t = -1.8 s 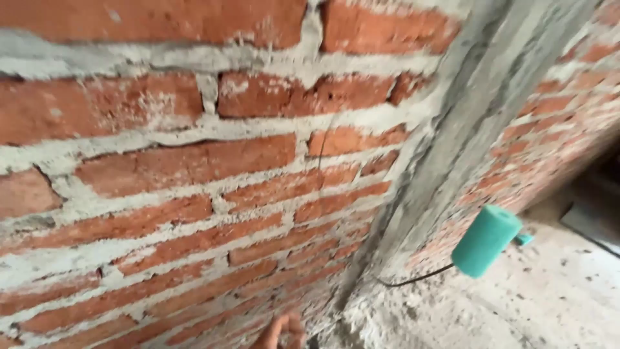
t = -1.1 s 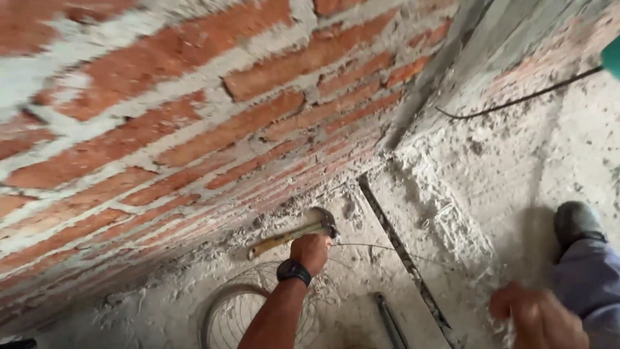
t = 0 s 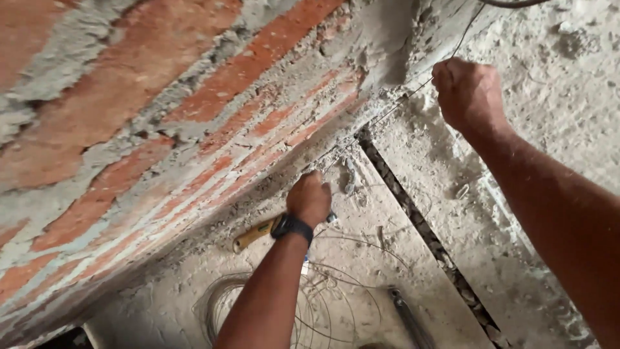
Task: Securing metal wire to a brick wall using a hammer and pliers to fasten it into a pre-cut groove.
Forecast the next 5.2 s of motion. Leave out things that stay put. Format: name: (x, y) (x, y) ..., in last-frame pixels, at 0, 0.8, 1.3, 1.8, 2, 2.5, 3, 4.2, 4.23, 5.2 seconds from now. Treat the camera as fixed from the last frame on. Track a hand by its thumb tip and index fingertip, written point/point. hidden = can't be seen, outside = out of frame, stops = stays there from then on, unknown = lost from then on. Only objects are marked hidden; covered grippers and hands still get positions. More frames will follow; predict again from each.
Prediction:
long metal pincer pliers: (412, 320) (412, 320) (412, 320) (418, 325) (415, 305) (401, 247) (390, 263) (403, 269) (403, 268) (359, 240)
length of thin metal wire: (412, 94) (406, 142) (390, 184) (415, 184) (419, 186) (438, 219) (430, 222) (408, 234) (408, 235) (423, 260)
left hand: (323, 187)/(325, 179) (352, 162)/(355, 168) (327, 188)/(330, 185) (322, 198)/(322, 199) (320, 203)/(320, 204) (308, 208)/(312, 211) (299, 211)/(302, 211) (291, 219)/(297, 223) (292, 220)/(297, 223) (310, 224)/(320, 225)
right hand: (450, 67)/(444, 95) (431, 146)/(432, 145) outside/(420, 316) (412, 319)/(417, 316) (425, 308)/(416, 302) (415, 245)/(400, 257) (402, 261)/(392, 255) (428, 293)/(434, 297) (432, 295)/(435, 291) (406, 250)/(381, 225)

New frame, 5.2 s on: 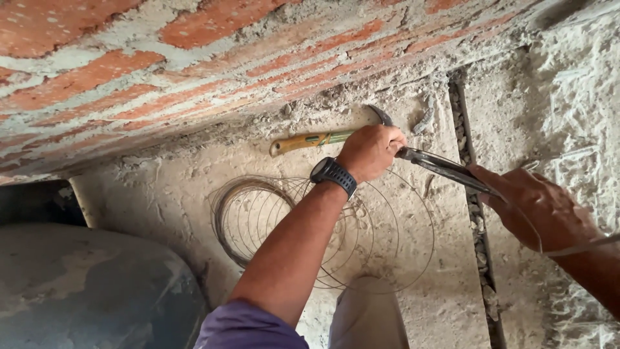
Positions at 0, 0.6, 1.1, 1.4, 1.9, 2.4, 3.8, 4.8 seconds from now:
long metal pincer pliers: (453, 172) (459, 183) (460, 206) (467, 207) (470, 203) (485, 210) (483, 196) (479, 206)
coil of thin metal wire: (279, 225) (279, 225) (273, 224) (270, 227) (273, 210) (283, 213) (282, 222) (274, 216)
length of thin metal wire: (513, 208) (542, 215) (550, 233) (575, 243) (563, 235) hidden (501, 189) hidden
left hand: (397, 142)/(404, 146) (400, 155)/(403, 162) (400, 182)/(390, 190) (395, 179)/(382, 189) (400, 204)/(402, 208) (349, 175)/(341, 188) (255, 198)/(271, 198) (574, 157)/(583, 143)
right hand: (487, 196)/(472, 165) (479, 202)/(499, 201) (503, 222)/(505, 231) (513, 215)/(517, 222) (524, 224)/(527, 232) (530, 223)/(535, 231) (526, 217)/(524, 218) (472, 218)/(487, 222)

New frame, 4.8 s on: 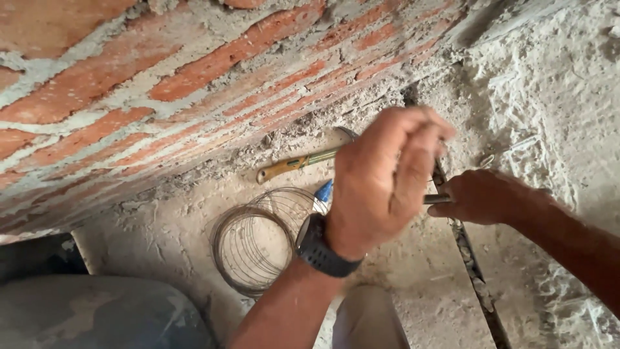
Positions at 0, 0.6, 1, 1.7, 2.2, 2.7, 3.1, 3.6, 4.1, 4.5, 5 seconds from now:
long metal pincer pliers: (436, 199) (410, 208) (414, 238) (425, 254) (425, 254) (425, 254) (425, 254) (425, 254) (425, 254) (425, 254) (408, 245)
length of thin metal wire: hidden (345, 78) (345, 98) (372, 96) (392, 177) (249, 93) (353, 82) hidden hidden hidden hidden
left hand: (422, 137)/(439, 128) (360, 112)/(368, 111) (343, 131)/(347, 128) (377, 145)/(383, 146) (383, 155)/(386, 154) (317, 140)/(320, 141) (402, 106)/(402, 106) (612, 18)/(606, 13) outside outside/(606, 90) (334, 177)/(335, 166)
right hand: (431, 210)/(446, 212) (423, 218)/(430, 222) (425, 248)/(427, 248) (401, 207)/(399, 215) (389, 185)/(384, 208) (402, 211)/(400, 207) (426, 195)/(420, 193) outside (607, 112)/(597, 109) (569, 134)/(558, 122) (426, 242)/(422, 235)

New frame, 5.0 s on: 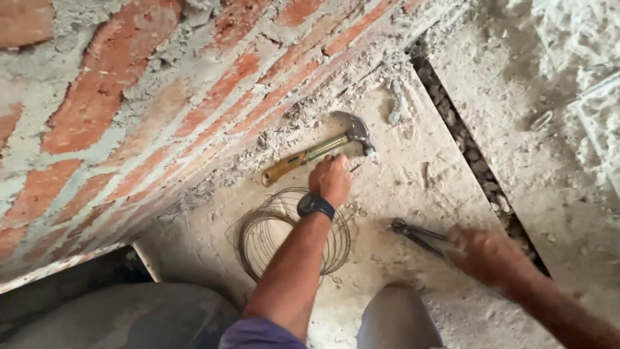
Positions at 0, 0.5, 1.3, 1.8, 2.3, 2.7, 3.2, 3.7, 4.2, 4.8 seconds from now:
long metal pincer pliers: (438, 244) (438, 245) (437, 243) (438, 244) (439, 243) (453, 250) stops
claw hammer with yellow-green handle: (315, 153) (315, 153) (315, 153) (315, 153) (337, 142) (378, 141) (530, 154) (603, 122) (617, 112) outside
small steel nail: (356, 168) (358, 163) (361, 169) (338, 160) hidden hidden hidden hidden hidden outside
left hand: (345, 171)/(345, 159) (353, 172)/(352, 155) (354, 177)/(353, 169) (330, 158)/(330, 164) (330, 162)/(321, 151) (360, 166)/(352, 170) (471, 125)/(455, 144) (469, 26)/(471, 29) outside outside
right hand: (465, 237)/(460, 228) (469, 249)/(444, 246) (443, 251)/(447, 243) (440, 247)/(442, 238) (438, 245)/(443, 236) (424, 218)/(418, 209) (490, 189)/(489, 202) (554, 166)/(554, 178) (556, 164)/(555, 168) (560, 83)/(544, 95)

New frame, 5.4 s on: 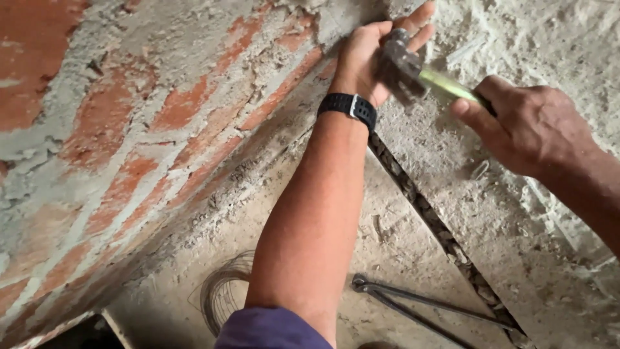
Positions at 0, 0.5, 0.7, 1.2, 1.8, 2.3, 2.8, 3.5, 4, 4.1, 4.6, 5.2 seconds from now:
claw hammer with yellow-green handle: (463, 95) (469, 87) (470, 93) (508, 189) (489, 201) (483, 219) (479, 220) (477, 223) (481, 218) (479, 216) (475, 220) (471, 226)
left hand: (390, 25)/(405, 14) (394, 30)/(393, 29) (389, 25)/(390, 28) (389, 34)/(394, 31) (394, 33)/(403, 49) (381, 55)/(382, 75) (387, 43)/(389, 48) (389, 50)/(398, 64) (386, 44)/(395, 65) (386, 48)/(392, 67) (395, 51)/(398, 65) (391, 41)/(392, 39)
right hand: (460, 105)/(475, 113) (468, 103)/(484, 111) (474, 110)/(494, 123) (507, 201)/(515, 220) (486, 221)/(500, 245) (476, 231)/(480, 228) (469, 236)/(486, 250) (466, 243)/(483, 256) (469, 240)/(485, 249) (469, 241)/(484, 249) (464, 244)/(482, 253) (463, 248)/(482, 260)

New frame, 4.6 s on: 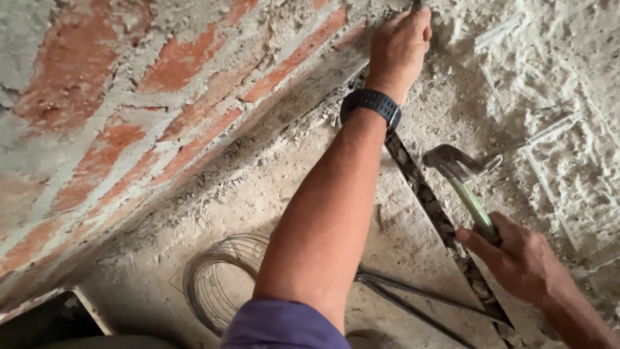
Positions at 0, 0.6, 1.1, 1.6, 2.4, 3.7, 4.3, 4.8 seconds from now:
claw hammer with yellow-green handle: (479, 215) (473, 221) (474, 221) (472, 218) (474, 221) (439, 128) (424, 137) (430, 125)
small steel nail: (417, 6) hidden hidden (416, 23) (416, 10) (423, 7) (424, 12) (424, 4)
left hand: (420, 26)/(422, 43) (422, 12)/(417, 13) (407, 65)/(408, 89) (419, 41)/(426, 39) (421, 25)/(427, 25) (435, 4)/(430, 18) outside/(418, 13) (430, 1)/(433, 11)
right hand: (466, 239)/(482, 249) (463, 243)/(480, 256) (462, 243)/(481, 256) (466, 242)/(480, 251) (469, 241)/(479, 251) (437, 84)/(440, 92) (433, 92)/(433, 98) (431, 80)/(429, 86)

